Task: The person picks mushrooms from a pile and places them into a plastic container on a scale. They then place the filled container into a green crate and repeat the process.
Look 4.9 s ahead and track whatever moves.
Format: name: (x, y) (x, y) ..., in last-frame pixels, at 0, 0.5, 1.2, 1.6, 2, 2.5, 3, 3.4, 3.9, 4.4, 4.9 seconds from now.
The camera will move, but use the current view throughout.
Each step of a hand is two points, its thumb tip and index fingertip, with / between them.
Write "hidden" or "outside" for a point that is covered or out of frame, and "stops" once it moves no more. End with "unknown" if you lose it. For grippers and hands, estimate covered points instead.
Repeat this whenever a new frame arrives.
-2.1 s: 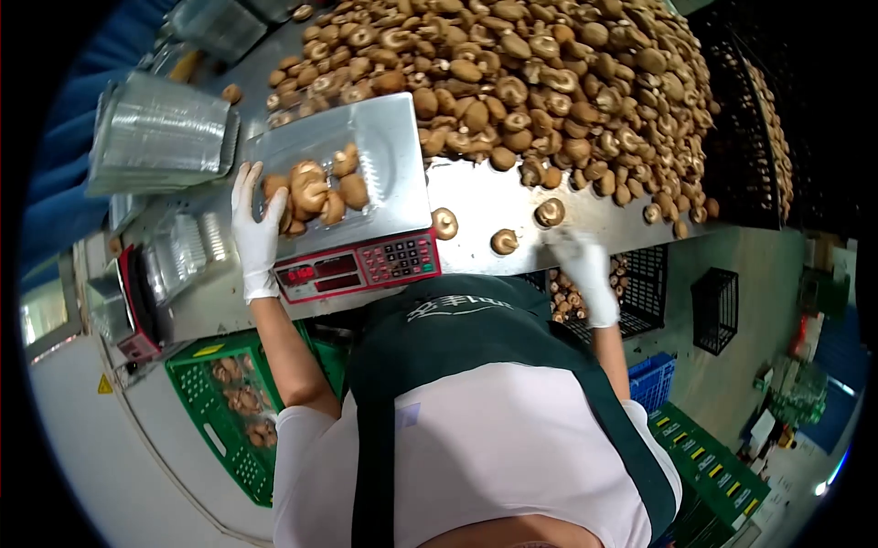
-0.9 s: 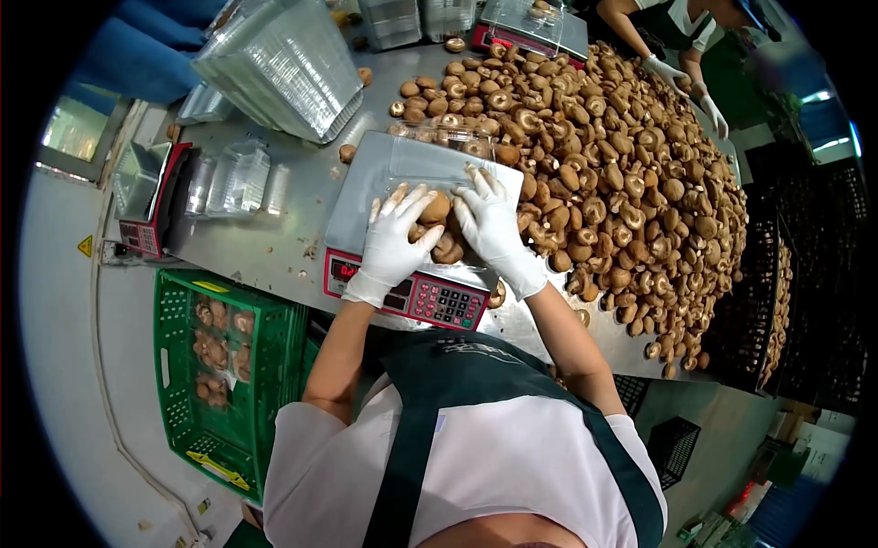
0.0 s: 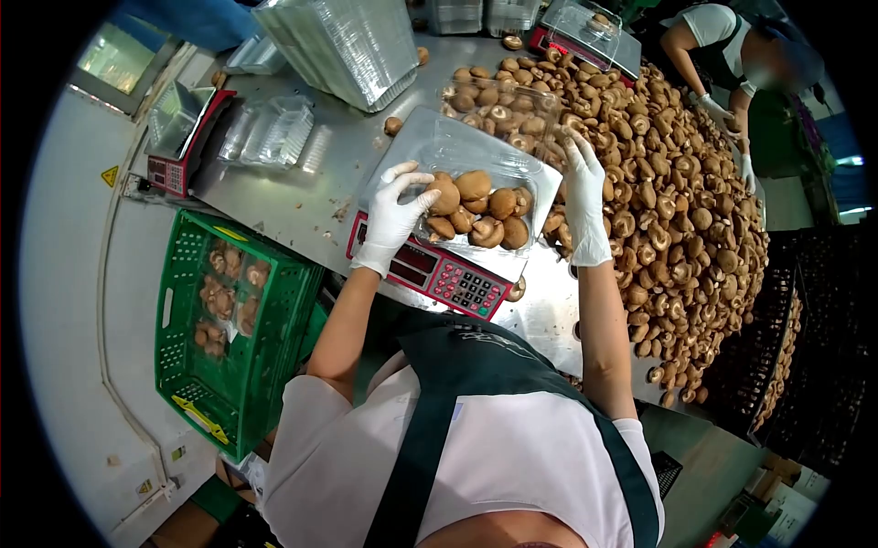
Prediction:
clear plastic clamshell container: (476, 208) (483, 211) (463, 253) (401, 305) (313, 287) (229, 357) (227, 358) (227, 358) hidden hidden hidden
clear plastic clamshell container: hidden hidden hidden hidden (270, 139) (270, 139) (270, 139) (281, 133) (276, 123) (217, 60) (459, 185)
left hand: (436, 198)/(427, 176) (397, 202)/(396, 187) (420, 269)/(406, 240) (366, 281)/(353, 253) (314, 315)/(316, 295) (229, 361)/(233, 374) (216, 236)/(203, 231) (297, 146)/(291, 145) (268, 127)/(264, 125) (258, 117)/(252, 110) (442, 244)/(441, 222)
right hand: (569, 139)/(563, 128) (530, 243)/(551, 218) (520, 270)/(525, 264) (475, 280)/(475, 277) (378, 329)/(374, 312) (388, 316)/(385, 311) (418, 318)/(416, 312) (463, 334)/(465, 326) (478, 341)/(479, 335) (527, 333)/(526, 326) (571, 319)/(592, 306)

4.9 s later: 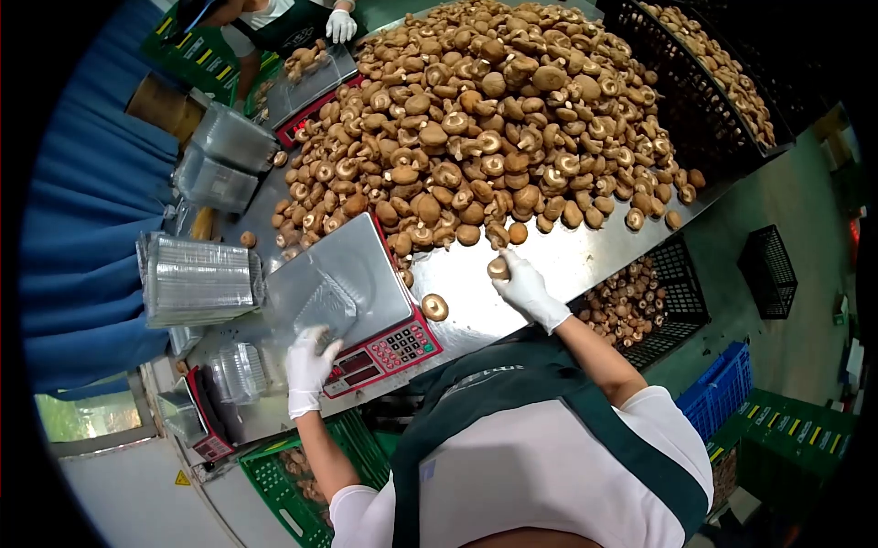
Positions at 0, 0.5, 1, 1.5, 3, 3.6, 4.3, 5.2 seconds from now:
left hand: (340, 348)/(329, 335) (471, 230)/(441, 188) (475, 284)/(454, 256) (456, 241)/(435, 226) (475, 310)/(443, 271) (475, 289)/(442, 254) (479, 289)/(454, 242) (477, 283)/(459, 239)
right hand: (495, 279)/(503, 250) (483, 217)/(479, 181) (492, 271)/(486, 235) (471, 235)/(470, 219) (629, 281)/(633, 253) (517, 271)/(513, 230) (512, 278)/(503, 224) (497, 259)/(465, 216)

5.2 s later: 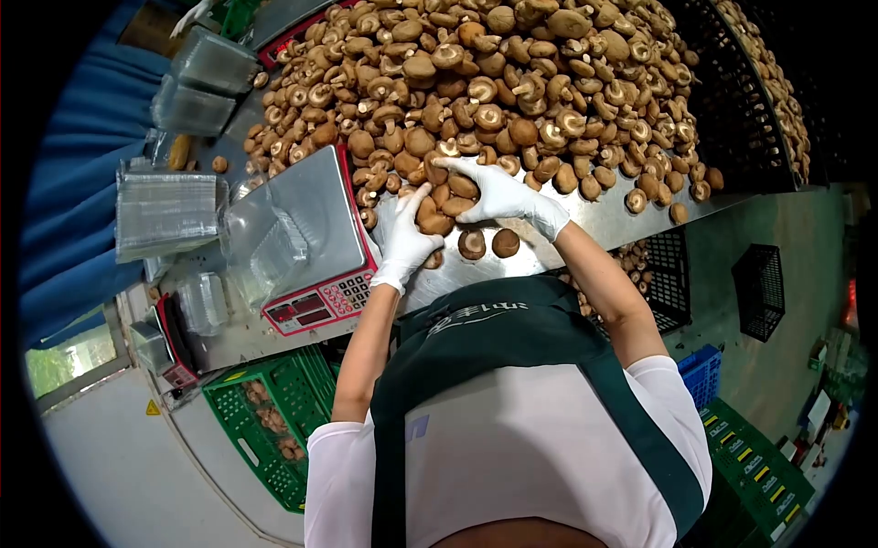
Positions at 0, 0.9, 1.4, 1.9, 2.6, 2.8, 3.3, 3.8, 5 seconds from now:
handful of brown mushrooms: (443, 203) (252, 255) (273, 256) stops
small upturned mushroom: (472, 244) (472, 244) (461, 236) (559, 252) hidden hidden hidden hidden hidden
left hand: (441, 238)/(429, 186) (260, 279)/(236, 246) (250, 250)/(240, 225) (421, 210)/(404, 181) (430, 231)/(422, 211) (424, 213)/(409, 180) (458, 219)/(461, 192) (446, 232)/(444, 197) (228, 284)/(221, 269)
right hand: (465, 217)/(436, 163) (266, 277)/(243, 258) (456, 240)/(462, 237) (564, 256)/(567, 239) (473, 208)/(462, 187) (495, 216)/(490, 185) (502, 234)/(497, 215) (467, 205)/(458, 202) (247, 269)/(246, 255)

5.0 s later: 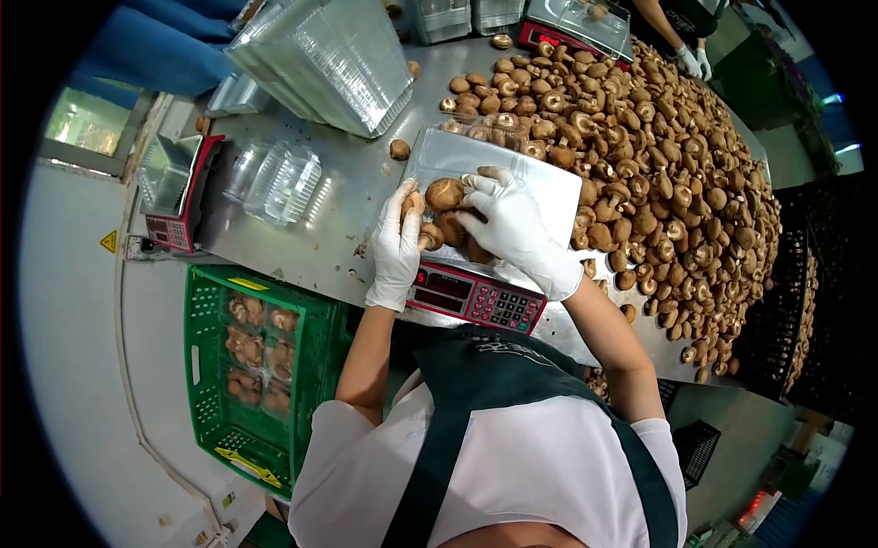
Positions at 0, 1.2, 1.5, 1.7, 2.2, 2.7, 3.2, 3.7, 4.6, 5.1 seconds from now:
clear plastic clamshell container: (453, 212) (453, 212) (453, 212) (453, 212) (453, 212) (453, 212) (453, 212) (453, 212) (500, 220) (509, 223)
large brown mushroom: hidden hidden hidden hidden hidden (619, 220) (537, 210) (538, 202) (513, 221) (513, 221)
dark brown mushroom: hidden (526, 223) (608, 267) (653, 359) hidden hidden hidden hidden hidden hidden
left hand: (412, 210)/(410, 185) (446, 223)/(437, 193) (484, 243)/(475, 195) (502, 247)/(488, 202) (512, 246)/(501, 209) (420, 275)/(401, 254) (444, 235)/(430, 207) (454, 211)/(444, 183) (447, 136)/(423, 121) (442, 114)/(441, 105)
right hand: (461, 218)/(464, 202) (535, 237)/(536, 216) (600, 279)/(617, 266) (644, 364)/(655, 362) (634, 265)/(641, 241) (637, 236)/(629, 204) (576, 237)/(547, 185) (563, 225)/(552, 180) (635, 269)/(634, 251) (614, 270)/(613, 254)

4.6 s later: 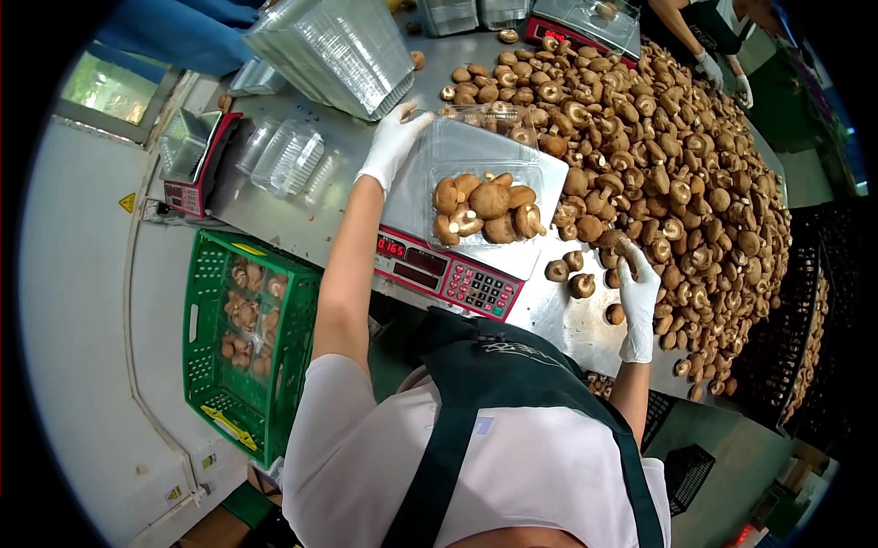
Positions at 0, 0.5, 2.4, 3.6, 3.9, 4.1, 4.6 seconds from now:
clear plastic clamshell container: (484, 203) (488, 203) (425, 273) (254, 405) (254, 405) hidden hidden
handful of brown mushrooms: (480, 211) (480, 211) (427, 275) (254, 405) (254, 405) hidden hidden
left hand: (430, 116)/(413, 104) (415, 92)/(421, 86) (397, 315)/(381, 258) (242, 336)/(236, 336) (278, 186)/(271, 176) (303, 167)/(294, 155) (282, 168)/(281, 170)
right hand: (619, 261)/(620, 242) (595, 258)/(595, 242) (472, 306)/(470, 289) (432, 307)/(433, 309) (456, 307)/(457, 308) (488, 318)/(490, 315) (529, 326)/(525, 321)

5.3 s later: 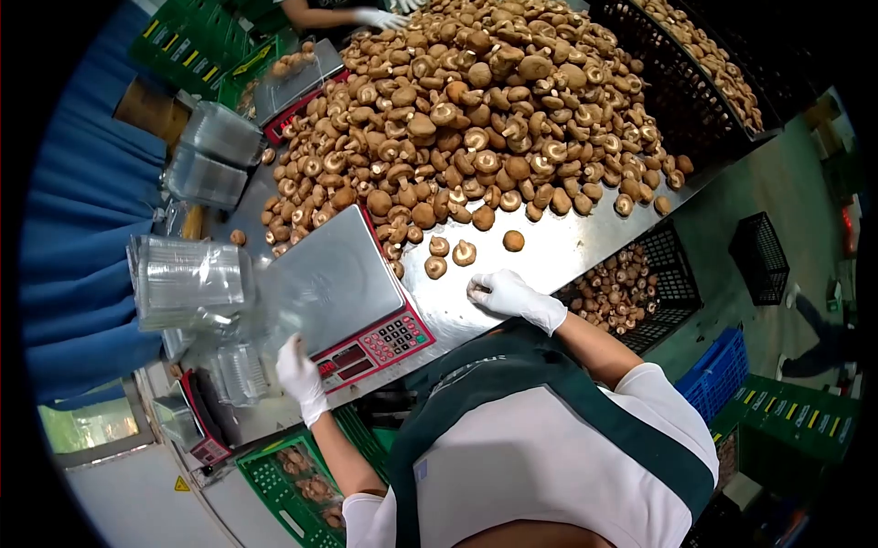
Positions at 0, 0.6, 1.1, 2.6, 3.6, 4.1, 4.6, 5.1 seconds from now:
clear plastic clamshell container: (261, 318) (309, 304) stops
small bunch of brown mushrooms: hidden hidden hidden (486, 248) (486, 248) (479, 277) (473, 276) (542, 258)
left hand: (295, 350)/(294, 339) (389, 203)/(358, 177) (460, 204)/(432, 177) (482, 272)/(462, 239) (450, 281)/(438, 267) (466, 290)/(454, 266) (452, 289)/(441, 269) (522, 291)/(517, 257)
right hand: (472, 293)/(471, 292) (458, 157)/(449, 122) (456, 174)/(446, 153) (504, 261)/(497, 238) (503, 259)/(502, 248) (487, 307)/(485, 284) (481, 309)/(479, 290) (542, 275)/(526, 264)

